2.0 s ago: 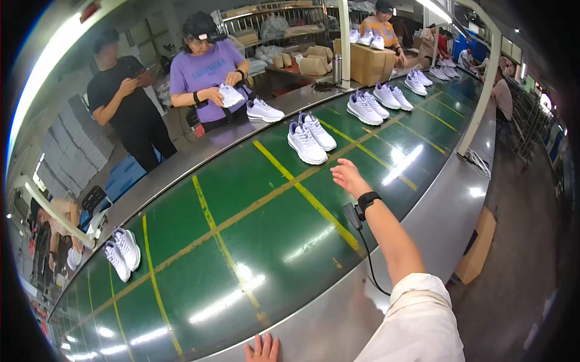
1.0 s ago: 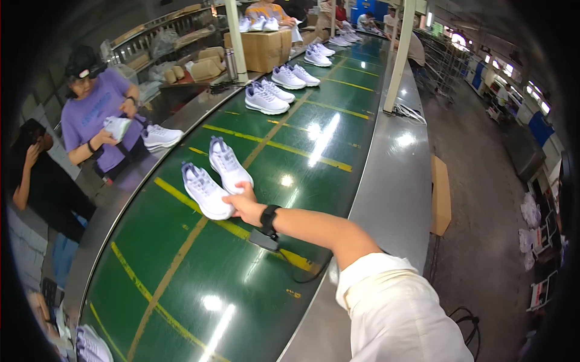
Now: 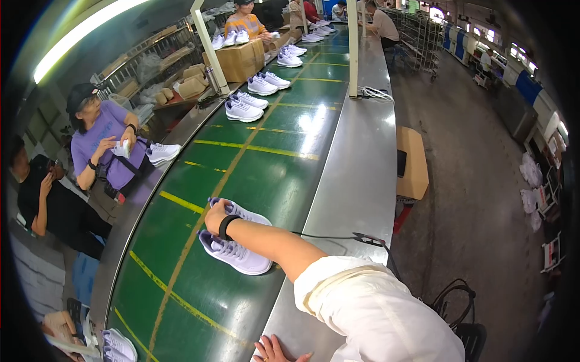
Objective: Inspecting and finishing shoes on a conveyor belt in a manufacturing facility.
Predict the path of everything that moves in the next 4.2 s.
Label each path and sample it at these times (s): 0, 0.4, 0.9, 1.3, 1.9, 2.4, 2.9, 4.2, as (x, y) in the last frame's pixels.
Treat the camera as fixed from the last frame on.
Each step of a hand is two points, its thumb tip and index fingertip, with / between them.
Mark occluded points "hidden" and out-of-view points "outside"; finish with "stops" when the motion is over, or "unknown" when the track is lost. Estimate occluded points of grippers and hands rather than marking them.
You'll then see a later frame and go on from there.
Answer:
lavender sneaker (left foot): (245, 216) (212, 269) outside (296, 361) outside outside outside outside
lavender sneaker (right foot): (236, 253) (240, 298) (298, 346) (304, 351) (304, 351) (304, 351) (304, 351) (313, 342)
black thread snips: hidden hidden (378, 261) (367, 223) (338, 324) outside outside (356, 361)
left hand: (307, 355)/(270, 337) (298, 348)/(267, 336) outside (316, 361)/outside outside outside outside outside
right hand: (218, 232)/(218, 221) (215, 296)/(205, 298) (317, 359)/(313, 358) (369, 227)/(369, 213) (336, 303)/(330, 304) (344, 350)/(330, 345) outside (359, 355)/(350, 358)

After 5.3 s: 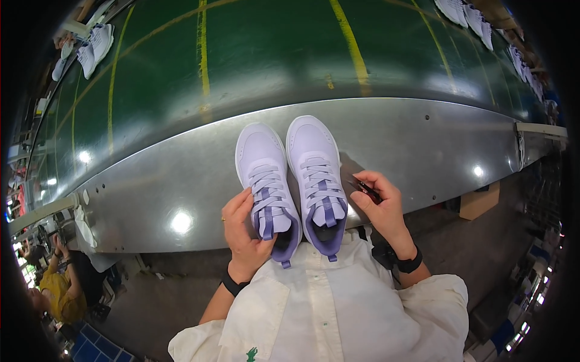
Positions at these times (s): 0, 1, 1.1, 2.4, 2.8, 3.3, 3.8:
lavender sneaker (left foot): (267, 186) (271, 170) stops
lavender sneaker (right foot): (317, 183) (329, 183) stops
black thread snips: (366, 190) (397, 210) stops
left hand: (270, 221)/(251, 195) (329, 232)/(334, 207) (330, 229)/(336, 201) (317, 206)/(319, 177) (317, 206)/(320, 177) (324, 212)/(342, 200) (325, 218)/(346, 205)
right hand: (351, 193)/(355, 178) (357, 208)/(356, 189) (356, 210)/(354, 192) (347, 216)/(348, 195) (339, 206)/(341, 172) (341, 211)/(347, 169) (342, 209)/(347, 168)

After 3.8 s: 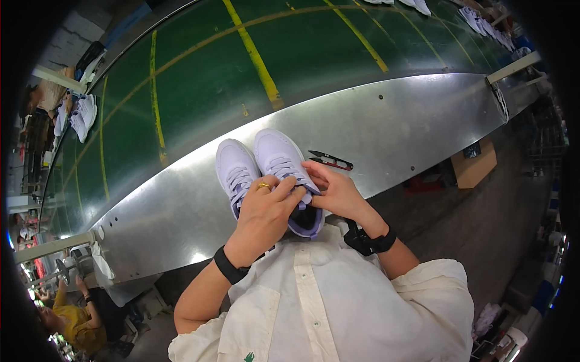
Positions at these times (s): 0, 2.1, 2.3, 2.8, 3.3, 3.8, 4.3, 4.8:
lavender sneaker (left foot): (238, 177) (249, 197) (247, 201) (253, 202) (256, 205) (256, 194) stops
lavender sneaker (right foot): (286, 176) (314, 155) stops
left hand: (286, 205)/(301, 189) (252, 237)/(221, 204) (246, 236)/(223, 210) (254, 239)/(237, 220) (255, 237)/(235, 213) (253, 232)/(221, 200) (266, 237)/(234, 211) (262, 232)/(231, 209)
right hand: (308, 199)/(304, 162) (278, 195)/(276, 183) (267, 218)/(260, 203) (263, 241)/(244, 224) (275, 232)/(262, 213) (272, 220)/(270, 204) (276, 223)/(275, 209) (278, 223)/(283, 213)

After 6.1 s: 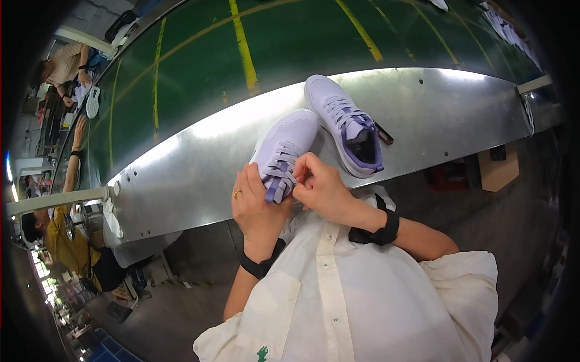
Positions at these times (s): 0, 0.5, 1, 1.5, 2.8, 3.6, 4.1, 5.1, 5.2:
lavender sneaker (left foot): (283, 154) (287, 158) (281, 162) (283, 165) (268, 159) (268, 161) (269, 158) stops
left hand: (285, 191)/(253, 164) (282, 195)/(257, 165) (290, 203)/(266, 172) (293, 204)/(269, 176) (253, 161)/(251, 163) (242, 158)/(248, 164) (241, 157)/(247, 161) (253, 156)/(257, 174) (254, 157)/(256, 173)
right hand: (297, 187)/(299, 173) (312, 172)/(317, 162) (297, 174)/(298, 162) (302, 179)/(298, 167) (293, 137)/(286, 128) (278, 180)/(271, 141) (266, 184)/(260, 147) (263, 179)/(259, 140) (266, 179)/(259, 137)

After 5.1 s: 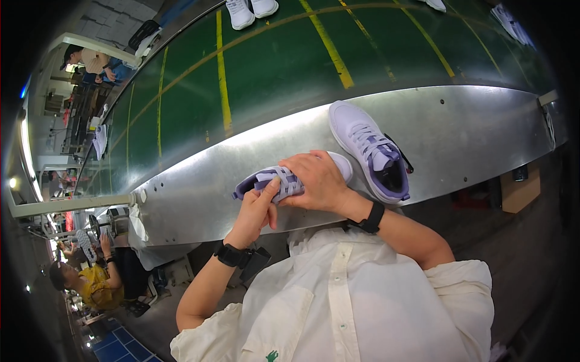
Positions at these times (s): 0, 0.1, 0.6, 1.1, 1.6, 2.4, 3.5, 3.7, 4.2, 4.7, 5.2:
lavender sneaker (left foot): (288, 180) (288, 179) (292, 177) (293, 173) (292, 176) (290, 177) (335, 134) (328, 135) (263, 145) (246, 147) (246, 147)
lavender sneaker (right foot): (369, 149) (369, 149) (369, 149) (369, 149) (369, 149) (369, 149) (369, 149) (369, 149) (369, 149) (328, 169) (321, 167)
left hand: (275, 180)/(279, 196) (276, 180)/(279, 195) (271, 174)/(275, 185) (274, 172)/(277, 186) (266, 172)/(271, 180) (256, 162)/(269, 176) (300, 203)/(324, 201) (300, 213)/(319, 206) (236, 170)/(249, 169) (328, 194)/(308, 157) (306, 202)/(314, 195)
right hand: (285, 201)/(282, 164) (288, 200)/(282, 161) (314, 195)/(312, 155) (313, 193)/(314, 153) (313, 196)/(312, 156) (311, 196)/(308, 155) (382, 119)/(310, 108) (378, 116)/(304, 106) (338, 153)/(342, 124) (351, 202)/(351, 172) (361, 152)/(364, 138)

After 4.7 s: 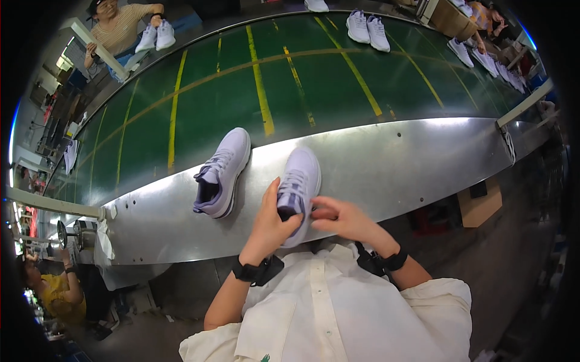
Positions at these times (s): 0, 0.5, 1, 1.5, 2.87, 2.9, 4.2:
lavender sneaker (right foot): (297, 193) (292, 190) (295, 192) (293, 208) (289, 205) stops
black thread snips: (367, 188) (367, 188) (352, 194) (380, 183) stops
left hand: (297, 214)/(280, 182) (280, 217)/(285, 215) (264, 195)/(270, 203) (280, 210)/(280, 222) (277, 209)/(278, 217) (277, 210)/(278, 217) (275, 213)/(279, 216)
right hand: (318, 222)/(316, 197) (326, 179)/(329, 167) (353, 209)/(359, 198) (317, 175)/(315, 177) stops

